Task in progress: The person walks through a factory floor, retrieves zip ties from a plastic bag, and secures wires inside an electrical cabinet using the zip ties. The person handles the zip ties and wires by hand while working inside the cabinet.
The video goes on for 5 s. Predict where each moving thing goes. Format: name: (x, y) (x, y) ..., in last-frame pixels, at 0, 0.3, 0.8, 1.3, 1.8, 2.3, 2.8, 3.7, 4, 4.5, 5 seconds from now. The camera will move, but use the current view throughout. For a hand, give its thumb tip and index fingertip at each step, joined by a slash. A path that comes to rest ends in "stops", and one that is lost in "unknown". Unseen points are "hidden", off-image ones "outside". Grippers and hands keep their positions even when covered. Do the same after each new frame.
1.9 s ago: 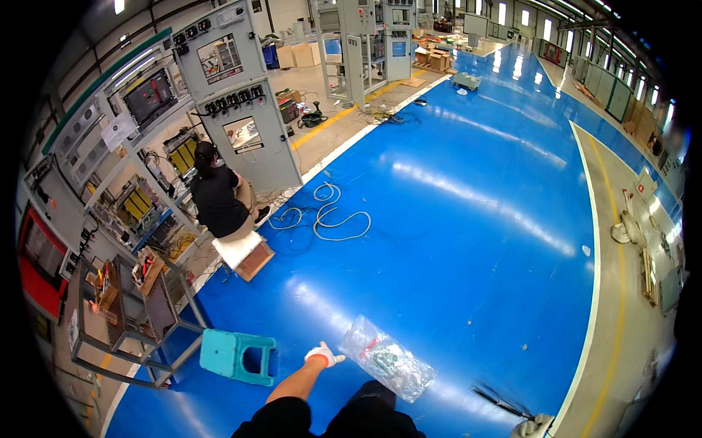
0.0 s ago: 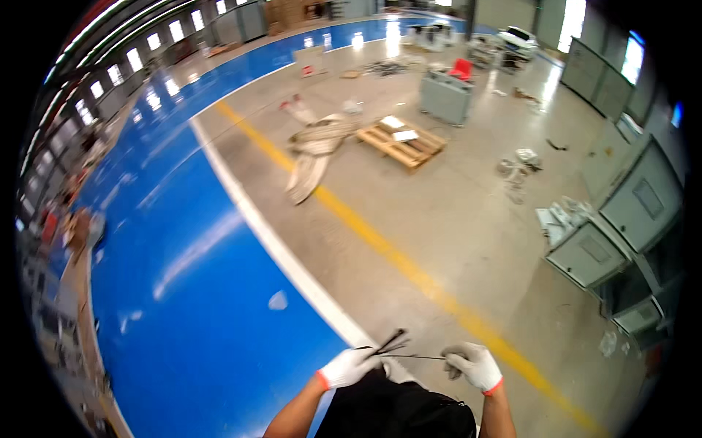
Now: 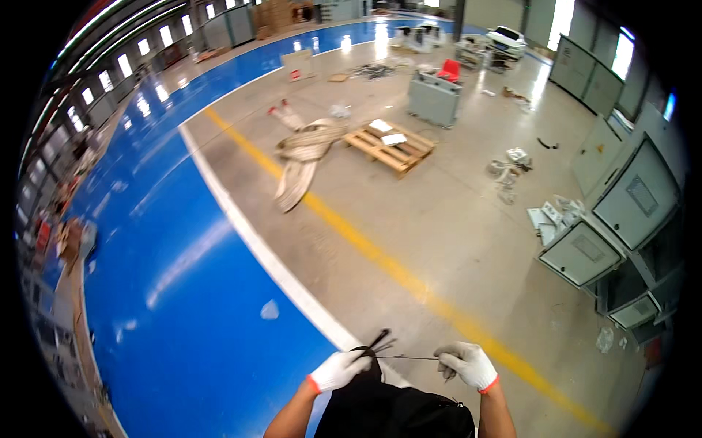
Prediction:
bundle of black zip ties: (369, 349) (393, 230) (464, 139) (478, 103) (510, 87) (501, 78) (536, 81) (568, 97) (586, 99) (604, 116) (626, 148)
single black zip tie: (409, 357) (441, 236) (493, 154) (502, 109) (517, 89) (515, 82) (541, 82) (576, 102) (587, 102) (607, 122) (624, 146)
left hand: (369, 359)/(369, 365) (394, 235)/(393, 246) (465, 140)/(463, 145) (480, 103)/(478, 106) (511, 87)/(509, 90) (503, 79)/(503, 82) (536, 80)/(536, 82) (569, 98)/(568, 98) (586, 100)/(585, 100) (604, 117)/(603, 117) (625, 146)/(625, 147)
right hand: (445, 355)/(440, 355) (471, 239)/(466, 244) (506, 165)/(508, 171) (511, 106)/(510, 111) (517, 86)/(517, 88) (524, 83)/(525, 86) (547, 84)/(547, 86) (578, 102)/(578, 104) (588, 104)/(587, 106) (608, 121)/(607, 122) (621, 139)/(620, 141)

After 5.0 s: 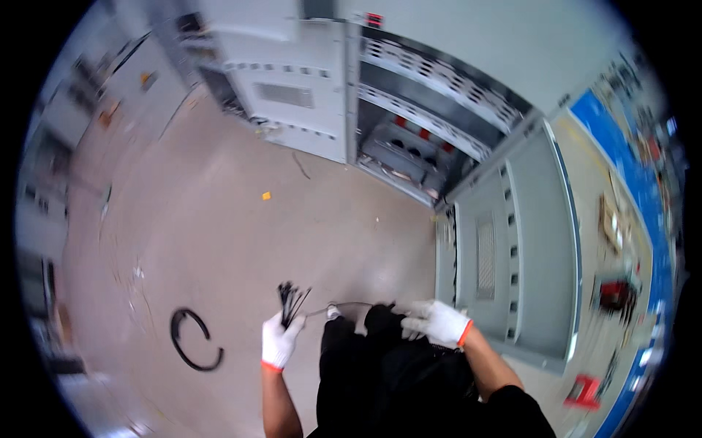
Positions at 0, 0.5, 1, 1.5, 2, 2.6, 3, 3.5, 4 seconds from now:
bundle of black zip ties: (287, 312) (388, 166) (436, 126) (434, 154) (424, 208) (425, 204) (420, 201) (415, 198) (408, 218)
single black zip tie: (349, 303) (398, 209) (413, 181) (389, 198) (404, 232) (405, 215) (414, 241) (412, 222) (418, 226)
left hand: (300, 318)/(299, 320) (384, 182)/(378, 184) (421, 141)/(418, 143) (414, 159)/(411, 161) (414, 207)/(410, 206) (421, 205)/(423, 204) (439, 176)/(442, 174) (407, 197)/(402, 196) (412, 189)/(419, 184)
right hand: (407, 322)/(397, 316) (415, 251)/(408, 248) (394, 221)/(391, 217) (357, 242)/(351, 237) (407, 256)/(407, 253) (405, 236)/(404, 236) (418, 256)/(422, 255) (411, 237)/(413, 240) (412, 241)/(410, 240)

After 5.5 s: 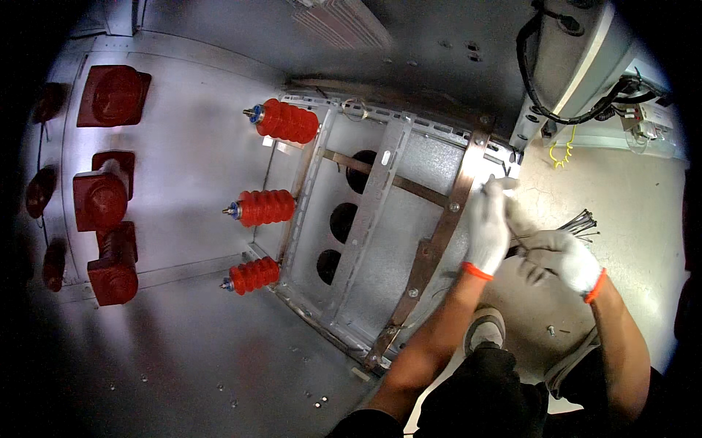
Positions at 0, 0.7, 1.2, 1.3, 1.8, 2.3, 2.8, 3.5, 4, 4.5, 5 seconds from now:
single black zip tie: (518, 239) (346, 172) (347, 162) (348, 162) (357, 161) (356, 157) (357, 158) (343, 170) (487, 270) (597, 250) (577, 262)
left hand: (492, 182)/(505, 185) (351, 179)/(354, 191) (357, 180)/(359, 190) (358, 179)/(360, 190) (366, 188)/(363, 190) (365, 183)/(364, 191) (363, 183)/(364, 191) (354, 173)/(357, 184) (496, 276)/(497, 286) (291, 312)/(280, 318) (289, 291)/(287, 290)
right hand: (533, 257)/(523, 254) (488, 173)/(485, 175) (482, 154)/(487, 155) (451, 135)/(460, 132) (376, 135)/(371, 120) (396, 120)/(396, 110) (381, 121)/(390, 102) (418, 172)/(415, 151) (485, 268)/(475, 269) (597, 226)/(591, 243) (578, 255)/(571, 271)

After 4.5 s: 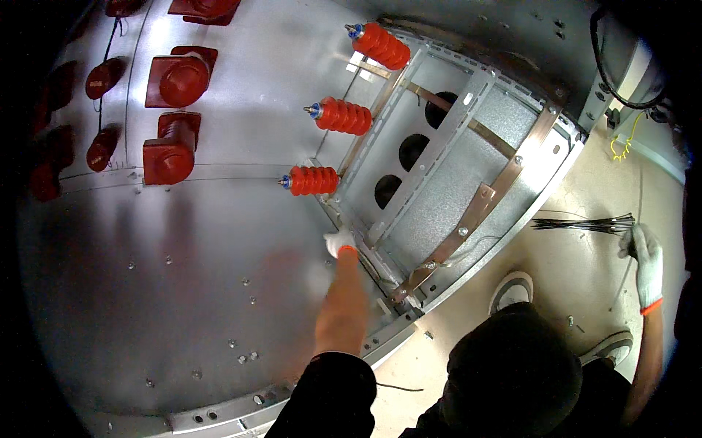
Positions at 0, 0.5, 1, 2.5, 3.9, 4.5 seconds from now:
single black zip tie: (633, 250) (613, 257) (567, 254) (622, 315) (356, 200) (350, 194)
left hand: (339, 227)/(325, 231) (342, 208)/(340, 207) (345, 214)/(343, 218) (336, 221)/(329, 214) (352, 210)/(353, 207) (344, 210)/(345, 209)
right hand: (637, 226)/(629, 241) (615, 250)/(606, 264) (571, 241)/(567, 257) (613, 346)/(623, 334) (364, 199)/(374, 196) (354, 189)/(363, 187)

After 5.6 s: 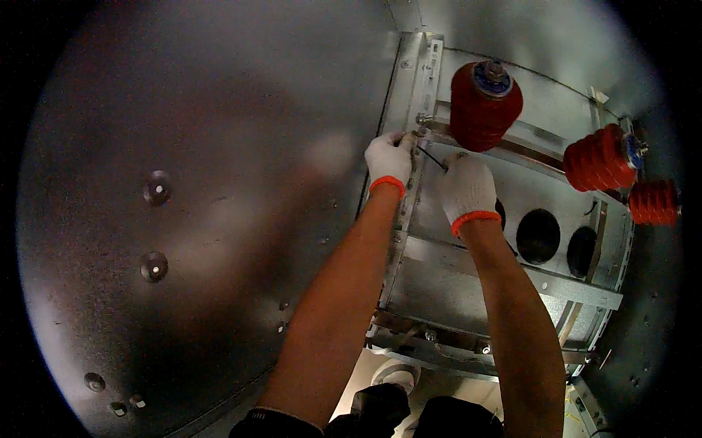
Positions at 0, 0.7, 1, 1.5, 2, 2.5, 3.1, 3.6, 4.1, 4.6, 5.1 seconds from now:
single black zip tie: (434, 160) (428, 154) (432, 162) (426, 154) (423, 148) (429, 159) (428, 158) (432, 164) stops
left hand: (409, 138)/(403, 137) (413, 142)/(410, 135) (406, 148)/(400, 140) (399, 147)/(399, 153) (413, 135)/(421, 141) (410, 147)/(401, 147) (394, 140)/(386, 142) (410, 146)/(408, 142) (413, 156)/(415, 153) (421, 161)/(419, 153) (421, 163)/(421, 157)
right hand: (449, 173)/(449, 173) (439, 164)/(439, 155) (443, 182)/(437, 169) (438, 162)/(438, 161) (431, 159)/(433, 161) (445, 184)/(442, 174) (476, 202)/(463, 178) (475, 198)/(465, 190) (454, 198)/(449, 192) (446, 188)/(439, 182) (443, 186)/(434, 181)

